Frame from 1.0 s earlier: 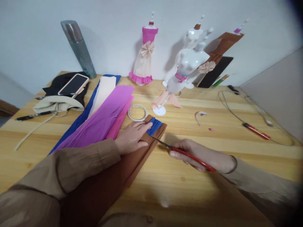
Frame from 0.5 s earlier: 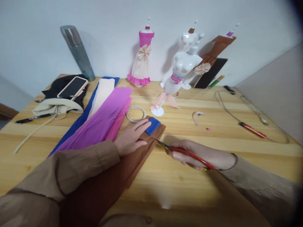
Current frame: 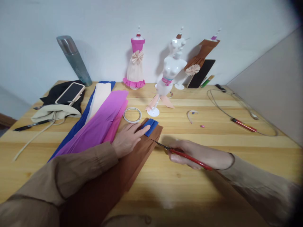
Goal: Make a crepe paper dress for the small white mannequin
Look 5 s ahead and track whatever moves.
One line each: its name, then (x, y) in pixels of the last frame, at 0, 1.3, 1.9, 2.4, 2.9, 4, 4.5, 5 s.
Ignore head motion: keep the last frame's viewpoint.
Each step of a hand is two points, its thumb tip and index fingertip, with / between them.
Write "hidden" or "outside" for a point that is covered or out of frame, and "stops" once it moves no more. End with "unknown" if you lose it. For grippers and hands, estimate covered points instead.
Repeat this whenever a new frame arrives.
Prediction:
red and yellow handled scissors: (179, 153) (178, 157) (183, 154) (187, 129) (183, 125) (174, 126) (174, 124) (174, 123)
long brown crepe paper strip: (118, 175) (118, 175) (121, 172) (121, 146) (124, 144) (125, 146) stops
small blue crepe paper piece: (150, 127) (130, 111) (129, 112) hidden hidden hidden hidden hidden
left hand: (141, 137)/(150, 127) (128, 119)/(131, 118) (146, 134)/(132, 136) (141, 109)/(147, 110) (148, 109)/(152, 100) (151, 113)/(152, 107) (150, 114)/(151, 110) (150, 113)/(152, 108)
right hand: (167, 158)/(176, 159) (164, 159)/(175, 160) (170, 158)/(177, 158) (175, 139)/(179, 134) (177, 136)/(167, 130) (162, 134)/(160, 129) (162, 134)/(163, 131) (164, 131)/(159, 127)

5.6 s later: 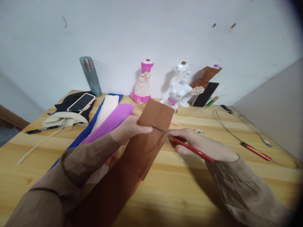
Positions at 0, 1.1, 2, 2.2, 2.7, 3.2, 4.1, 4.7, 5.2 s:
long brown crepe paper strip: (131, 160) hidden (132, 162) (132, 162) (131, 162) (132, 161) (131, 163) (130, 165) (130, 170)

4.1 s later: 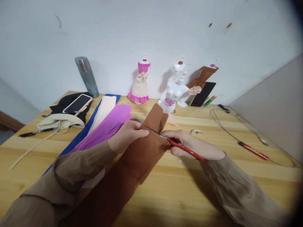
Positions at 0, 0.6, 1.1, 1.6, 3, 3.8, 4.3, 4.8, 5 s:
red and yellow handled scissors: (172, 143) (171, 142) (171, 143) (172, 144) (174, 154) (170, 145) (167, 145) (169, 151) (171, 154)
long brown crepe paper strip: (126, 166) (125, 167) (125, 173) (125, 176) (45, 103) (77, 164) (84, 161) (83, 159) (83, 159)
purple crepe paper sheet: (101, 132) (101, 132) (101, 132) (101, 132) (101, 132) (87, 167) stops
left hand: (153, 133)/(148, 139) (153, 134)/(150, 140) (154, 136)/(151, 140) (154, 140)/(151, 145) (31, 36)/(54, 52) (121, 117)/(117, 118) (119, 129)/(115, 125) (117, 129)/(111, 126) (116, 129)/(110, 126)
right hand: (171, 154)/(164, 148) (168, 157)/(163, 149) (170, 154)/(164, 151) (176, 157)/(163, 151) (165, 161)/(170, 159) (165, 147)/(162, 145) (169, 145)/(161, 137) (173, 150)/(169, 149) (171, 152)/(171, 151)

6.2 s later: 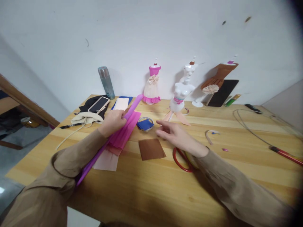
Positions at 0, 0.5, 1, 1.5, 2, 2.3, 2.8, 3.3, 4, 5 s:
long brown crepe paper strip: (100, 148) (129, 124) (108, 153) (100, 153) (105, 149) stops
purple crepe paper sheet: (107, 143) (115, 154) (117, 159) (118, 160) (120, 164) (124, 161) (125, 156) (126, 161) (121, 166) (125, 165)
left hand: (123, 118)/(123, 121) (137, 130)/(134, 123) (125, 130)/(122, 134) (124, 124)/(115, 126) (141, 130)/(134, 135) (140, 130)/(132, 131) (140, 115)/(136, 124) (146, 144)/(144, 137) (142, 134)/(136, 143) (138, 135)/(127, 145)
right hand: (154, 131)/(153, 127) (140, 117)/(136, 117) (140, 124)/(137, 125) (144, 126)/(140, 128) (151, 124)/(148, 123) (153, 123)/(151, 121) (145, 134)/(144, 135) (143, 132)/(141, 132) (149, 126)/(146, 130) (146, 140)/(143, 132)

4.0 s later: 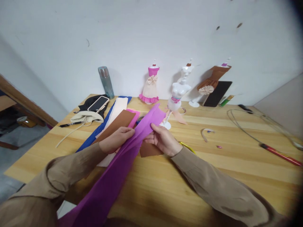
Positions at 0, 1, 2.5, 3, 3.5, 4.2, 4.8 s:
purple crepe paper sheet: (121, 161) (125, 160) (114, 140) (115, 141) (117, 141) (119, 141) (114, 141)
left hand: (141, 131)/(135, 140) (137, 132)/(127, 141) (128, 117)/(125, 118) (133, 119)/(135, 117) unknown
right hand: (147, 124)/(144, 128) (144, 137)/(141, 130) (145, 131)/(144, 126) (131, 159)/(127, 151) (114, 185)/(104, 161) (117, 177)/(116, 146) (128, 153)/(127, 133)

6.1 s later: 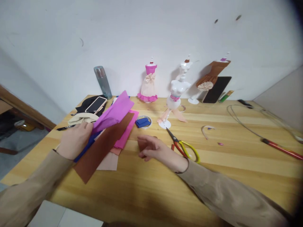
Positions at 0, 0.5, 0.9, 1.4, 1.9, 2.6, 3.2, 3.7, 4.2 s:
small blue crepe paper piece: (143, 122) (143, 122) (143, 122) (147, 121) (168, 127) (175, 118) (171, 122) (134, 121) hidden
purple crepe paper sheet: (108, 117) (112, 131) (103, 135) stops
left hand: (91, 130)/(92, 132) (104, 151)/(104, 152) (141, 130)/(139, 133) (142, 122)/(142, 123) (169, 123)/(161, 126) (179, 114)/(170, 116) (178, 118)/(173, 116) (135, 119)/(140, 120) unknown
right hand: (142, 153)/(137, 137) (165, 140)/(161, 134) (175, 143)/(178, 147) (171, 138)/(174, 141) (167, 125)/(163, 109) (175, 114)/(174, 116) (174, 116)/(175, 120) (165, 117)/(166, 117) (161, 118)/(160, 122)

